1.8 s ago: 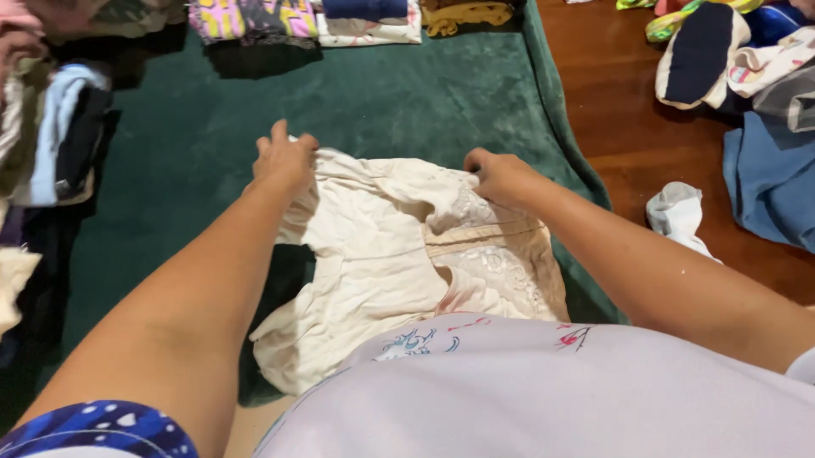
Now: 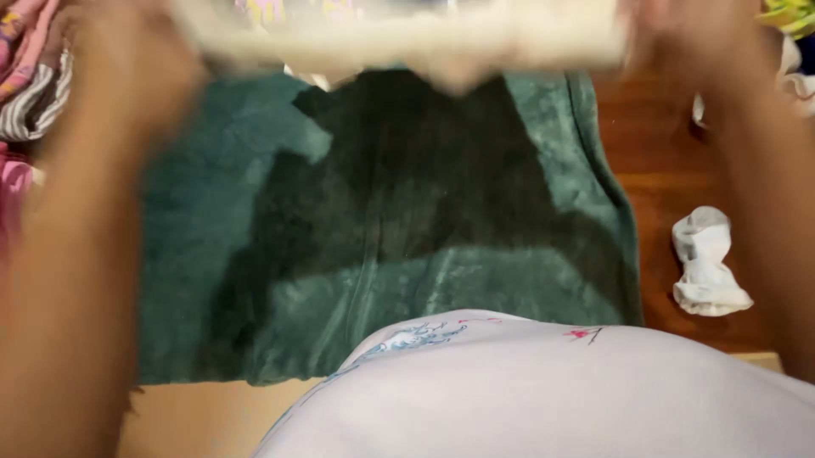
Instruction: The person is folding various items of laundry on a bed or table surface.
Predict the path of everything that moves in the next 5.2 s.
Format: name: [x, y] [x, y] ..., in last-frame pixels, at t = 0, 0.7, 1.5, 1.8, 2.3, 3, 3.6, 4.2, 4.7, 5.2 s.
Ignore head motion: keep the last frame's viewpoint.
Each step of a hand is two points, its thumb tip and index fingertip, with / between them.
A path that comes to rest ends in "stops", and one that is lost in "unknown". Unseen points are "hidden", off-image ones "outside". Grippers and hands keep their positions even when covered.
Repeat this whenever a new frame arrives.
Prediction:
cream lace-trimmed shorts: [407, 38] [425, 177] [421, 226] [414, 224] [418, 214] [439, 255] [436, 259] [428, 258] [497, 221] [505, 244]
right hand: [626, 29]/[623, 27] [577, 226]/[570, 224] [504, 116]/[508, 104] [514, 104]/[522, 99] [515, 103]/[521, 94] [577, 277]/[570, 262] [503, 226]/[506, 188] [432, 257]/[429, 216] [551, 182]/[514, 187] [543, 227]/[554, 183]

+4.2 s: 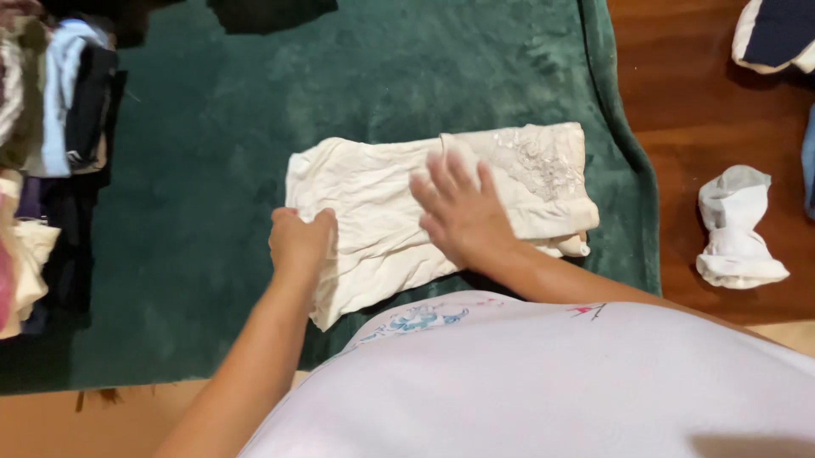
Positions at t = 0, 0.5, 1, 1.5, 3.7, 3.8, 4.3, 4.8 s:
cream lace-trimmed shorts: [427, 216] [493, 172] [505, 198] [495, 211] outside outside stops
left hand: [334, 215]/[305, 215] [498, 149]/[493, 121] [507, 190]/[513, 148] [508, 179]/[515, 121] outside outside [457, 145]/[471, 108] [456, 140]/[471, 103]
right hand: [429, 215]/[424, 171] [557, 126]/[517, 134] [549, 177]/[562, 126] [552, 212]/[589, 174] outside outside unknown

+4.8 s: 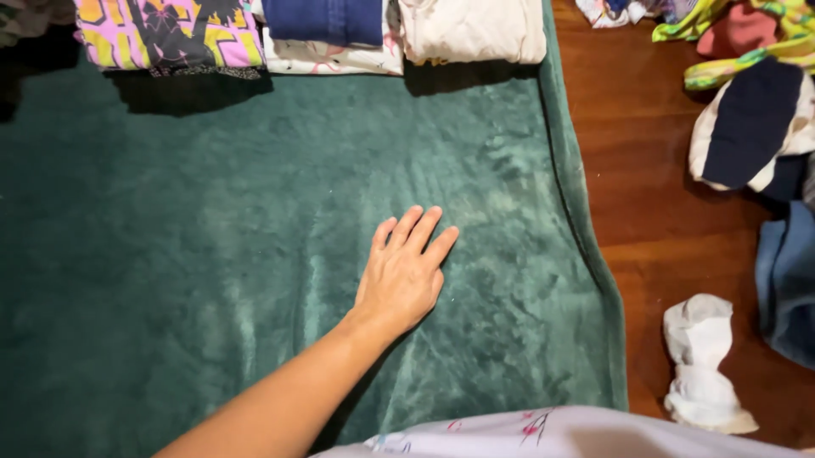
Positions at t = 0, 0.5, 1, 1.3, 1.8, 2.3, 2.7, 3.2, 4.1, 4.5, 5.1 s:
pink quilted pants: hidden hidden [469, 257] [328, 289] [343, 282] [361, 329] [347, 362] [308, 314] [326, 272] [327, 271] [355, 284]
left hand: [432, 267]/[451, 229] [427, 267]/[444, 229] [337, 275]/[340, 236] [111, 345]/[55, 323] [290, 221]/[300, 186] [190, 301]/[184, 299] [155, 341]/[131, 305] [33, 283]/[17, 252] [44, 230]/[9, 216] [54, 240]/[69, 237] [78, 330]/[8, 334]

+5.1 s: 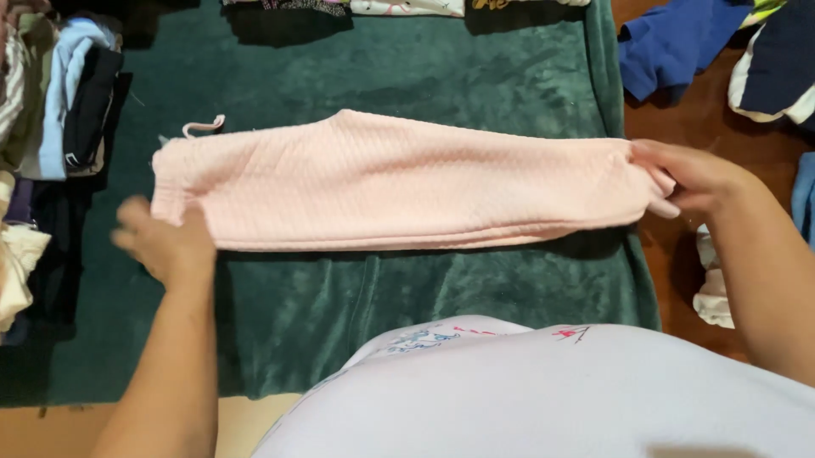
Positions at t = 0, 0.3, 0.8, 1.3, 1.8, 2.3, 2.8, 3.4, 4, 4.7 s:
pink quilted pants: [401, 182] [395, 182] [360, 173] [322, 181] [325, 179] [320, 180] [321, 179] [324, 179] [320, 179] [391, 187]
left hand: [190, 203]/[144, 200] [416, 213]/[409, 176] [514, 174]/[500, 133] [372, 173]/[358, 136] [346, 172]/[332, 163] [399, 149]/[378, 158] [372, 173]/[357, 161] [345, 165]/[335, 165] [404, 208]/[381, 167] [461, 204]/[459, 173]
right hand: [634, 147]/[618, 159] [630, 169]/[629, 151] [533, 101]/[519, 109] [416, 141]/[430, 147] [424, 136]/[440, 139] [421, 134]/[439, 140] [421, 135]/[439, 141] [421, 134]/[438, 139] [432, 145]/[444, 126] [487, 116]/[480, 112]

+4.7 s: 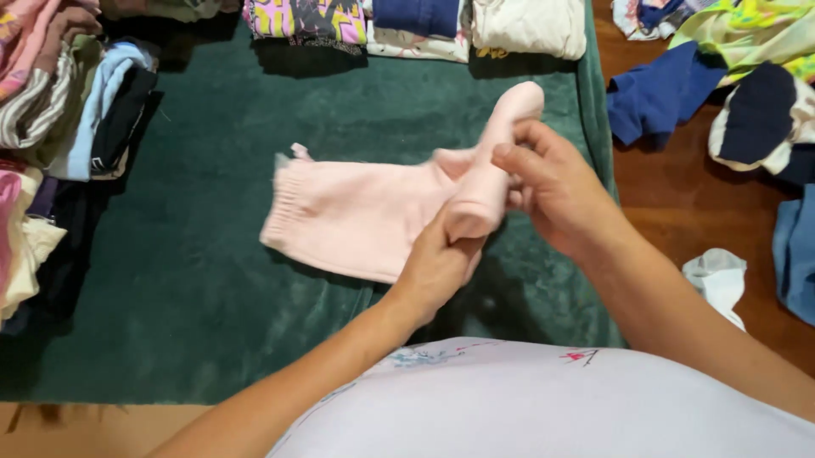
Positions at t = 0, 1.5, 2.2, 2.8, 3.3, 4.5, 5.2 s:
pink quilted pants: [407, 210] [394, 218] [389, 225] [425, 266] [454, 248] hidden hidden
blue leggings: [660, 92] [660, 92] [660, 92] [660, 92] [660, 92] [660, 92] [686, 133]
left hand: [471, 230]/[470, 202] [346, 203]/[305, 167] [341, 201]/[346, 213] [367, 245]/[379, 244] [397, 252]/[404, 244] unknown
right hand: [500, 153]/[493, 149] [362, 214]/[358, 165] [447, 218]/[447, 207] [482, 266]/[464, 251] [516, 261]/[494, 252] unknown

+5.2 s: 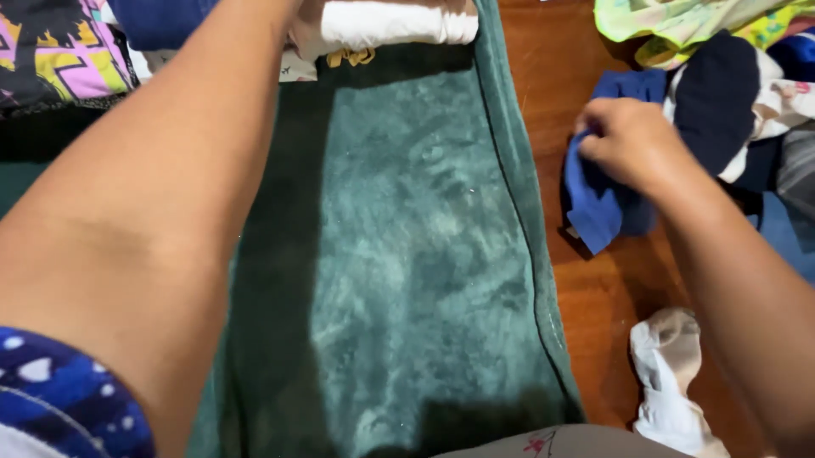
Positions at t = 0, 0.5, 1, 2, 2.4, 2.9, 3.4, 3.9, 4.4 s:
blue leggings: [614, 172] [567, 259] [324, 356] [344, 314] [352, 295] [305, 282] [280, 223] [266, 372] [273, 359]
right hand: [580, 146]/[581, 126] [577, 180]/[575, 162] [295, 281]/[267, 185] [603, 208]/[605, 193] [577, 179]/[575, 175] [598, 130]/[614, 112] [547, 191]/[544, 161] [591, 347]/[559, 319] [424, 224]/[425, 208]

